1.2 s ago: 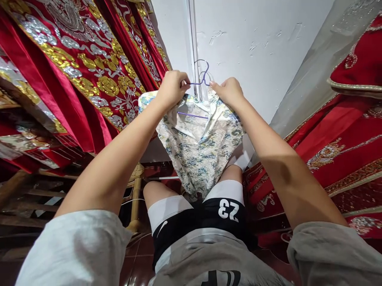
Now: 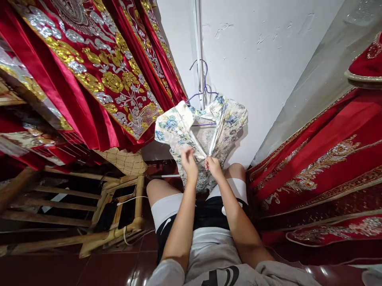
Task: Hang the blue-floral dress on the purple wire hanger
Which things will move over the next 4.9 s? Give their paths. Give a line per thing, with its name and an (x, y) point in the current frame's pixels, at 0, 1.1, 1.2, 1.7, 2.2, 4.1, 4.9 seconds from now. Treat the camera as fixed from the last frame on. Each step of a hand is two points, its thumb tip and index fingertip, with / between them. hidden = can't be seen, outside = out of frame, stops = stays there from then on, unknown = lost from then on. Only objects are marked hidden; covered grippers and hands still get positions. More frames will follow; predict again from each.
blue-floral dress: (200, 139) (200, 138) (203, 140) (202, 148) (205, 139) (206, 164) (200, 155)
left hand: (190, 151)/(192, 148) (209, 162)/(209, 165) (210, 154)/(210, 155) (195, 101)/(197, 104) unknown
right hand: (205, 154)/(206, 164) (200, 104)/(199, 109) (202, 106)/(201, 118) (201, 118)/(201, 129) (210, 153)/(210, 162) (205, 144)/(208, 145) (222, 123)/(219, 125)

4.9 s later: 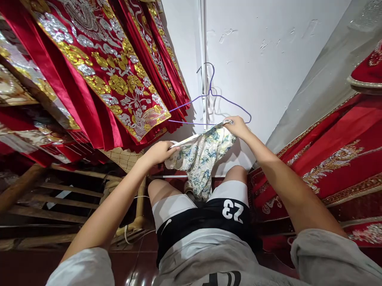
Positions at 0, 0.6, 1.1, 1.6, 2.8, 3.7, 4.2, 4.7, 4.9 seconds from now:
blue-floral dress: (202, 156) (209, 148) (204, 152) (193, 150) (195, 147) (191, 169) (156, 162) (198, 143) (204, 141)
purple wire hanger: (209, 103) (213, 101) (212, 100) (212, 98) (205, 96) (185, 108) (172, 101) (184, 83) (199, 90)
left hand: (180, 149)/(172, 155) (176, 131)/(172, 131) (168, 129)/(164, 131) (163, 107)/(169, 107) (153, 94)/(168, 107) (204, 91)/(202, 107) (198, 73)/(204, 90) (181, 115)/(186, 116) (175, 135)/(180, 135)
right hand: (224, 125)/(221, 127) (228, 124)/(232, 125) (226, 123)/(232, 124) (225, 126)/(227, 130) (236, 116)/(232, 117) (222, 163)/(203, 146) (227, 123)/(221, 129) (226, 76)/(228, 90) (244, 93)/(242, 104)

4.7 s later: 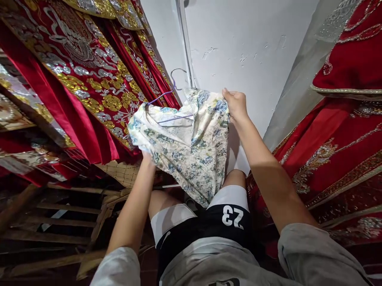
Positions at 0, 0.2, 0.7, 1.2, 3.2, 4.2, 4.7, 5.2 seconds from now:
blue-floral dress: (191, 151) (197, 149) (189, 154) (191, 153) (201, 157) (190, 187) (197, 169) (194, 167)
purple wire hanger: (174, 97) (189, 101) (190, 110) (190, 110) (190, 110) (190, 110) (190, 110) (199, 112)
left hand: (172, 126)/(179, 126) (169, 145)/(175, 144) (190, 161)/(187, 161) (185, 169)/(173, 165) (165, 159)/(170, 166) (182, 160)/(178, 158) (175, 151)/(178, 150) (171, 145)/(174, 140)
right hand: (212, 88)/(216, 100) (230, 101)/(230, 111) (198, 164)/(199, 169) (202, 165)/(205, 171) (202, 175)/(204, 180) (190, 175)/(189, 175) (191, 139)/(193, 137) (205, 121)/(199, 134)

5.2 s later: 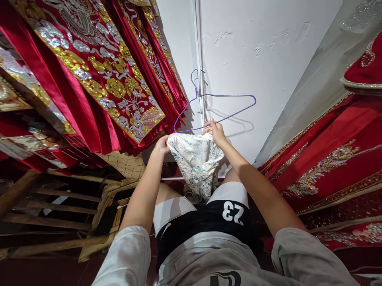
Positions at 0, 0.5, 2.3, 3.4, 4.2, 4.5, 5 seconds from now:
blue-floral dress: (197, 160) (198, 158) (211, 138) (191, 138) (203, 140) (205, 140) (208, 138)
purple wire hanger: (206, 103) (206, 104) (205, 99) (198, 96) stops
left hand: (173, 137)/(177, 133) (172, 128)/(172, 127) (170, 129)/(171, 125) (196, 151)/(190, 141) (206, 165)/(209, 164) (201, 153)/(204, 153) (191, 104)/(194, 106)
right hand: (212, 113)/(204, 127) (213, 113)/(207, 128) (246, 96)/(248, 99) (202, 147)/(206, 147) (206, 166)/(209, 166) (204, 165)/(210, 167) (204, 172)/(211, 171)

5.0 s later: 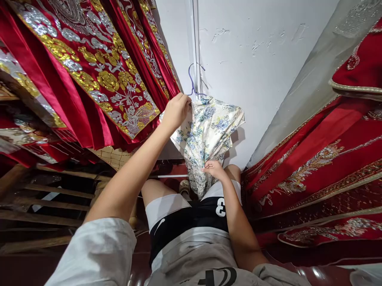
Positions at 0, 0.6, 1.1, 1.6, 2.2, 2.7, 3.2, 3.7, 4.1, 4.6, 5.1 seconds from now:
blue-floral dress: (203, 137) (196, 146) (195, 142) (204, 138) (204, 160) (198, 177) (195, 170) (190, 157) (191, 158) (188, 164) (185, 160)
purple wire hanger: (193, 89) (193, 89) (193, 89) (193, 89) (193, 89) (193, 89) (193, 89) (193, 89) (198, 101) (200, 100) (200, 103)
left hand: (187, 102)/(189, 104) (195, 114)/(199, 114) (178, 95)/(178, 101) (166, 143)/(167, 144) (185, 148)/(186, 152) (189, 144)/(188, 156) (183, 165)/(179, 170) (173, 139)/(175, 140) (172, 132)/(174, 131) (168, 123)/(169, 124) (171, 112)/(167, 118)
right hand: (198, 170)/(206, 170) (196, 103)/(195, 113) (198, 127)/(199, 134) (201, 151)/(204, 157) (203, 170)/(208, 174) (199, 174)/(194, 164) (211, 145)/(208, 139) (200, 126)/(202, 123) (207, 114)/(210, 125) (212, 104)/(214, 123) (212, 108)/(214, 125)

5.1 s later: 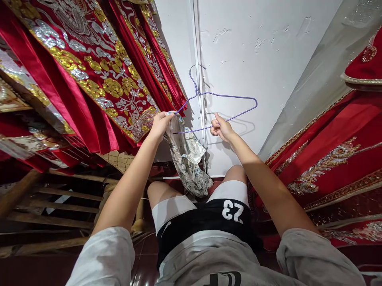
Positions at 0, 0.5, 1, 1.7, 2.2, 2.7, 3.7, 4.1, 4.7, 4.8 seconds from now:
blue-floral dress: (190, 161) (190, 163) (186, 164) (209, 144) (214, 139) (211, 134) (205, 145) (201, 147) (200, 139) (200, 140)
purple wire hanger: (205, 103) (204, 101) (208, 100) (205, 100) (207, 98) (207, 95) (199, 98) stops
left hand: (174, 114)/(171, 119) (176, 109)/(173, 113) (178, 108)/(173, 114) (177, 116)/(175, 117) (180, 119)/(181, 118) (180, 120)/(179, 117) (183, 117)/(180, 116) (195, 125)/(193, 125) (198, 146)/(197, 142) (199, 152)/(197, 148)
right hand: (216, 108)/(219, 125) (199, 146)/(203, 141) (192, 153)/(196, 151) (244, 111)/(246, 105) (251, 99)/(253, 99) (246, 92)/(251, 93) (216, 112)/(217, 104) (203, 135)/(206, 129) (202, 146)/(203, 150) (202, 147)/(202, 153)

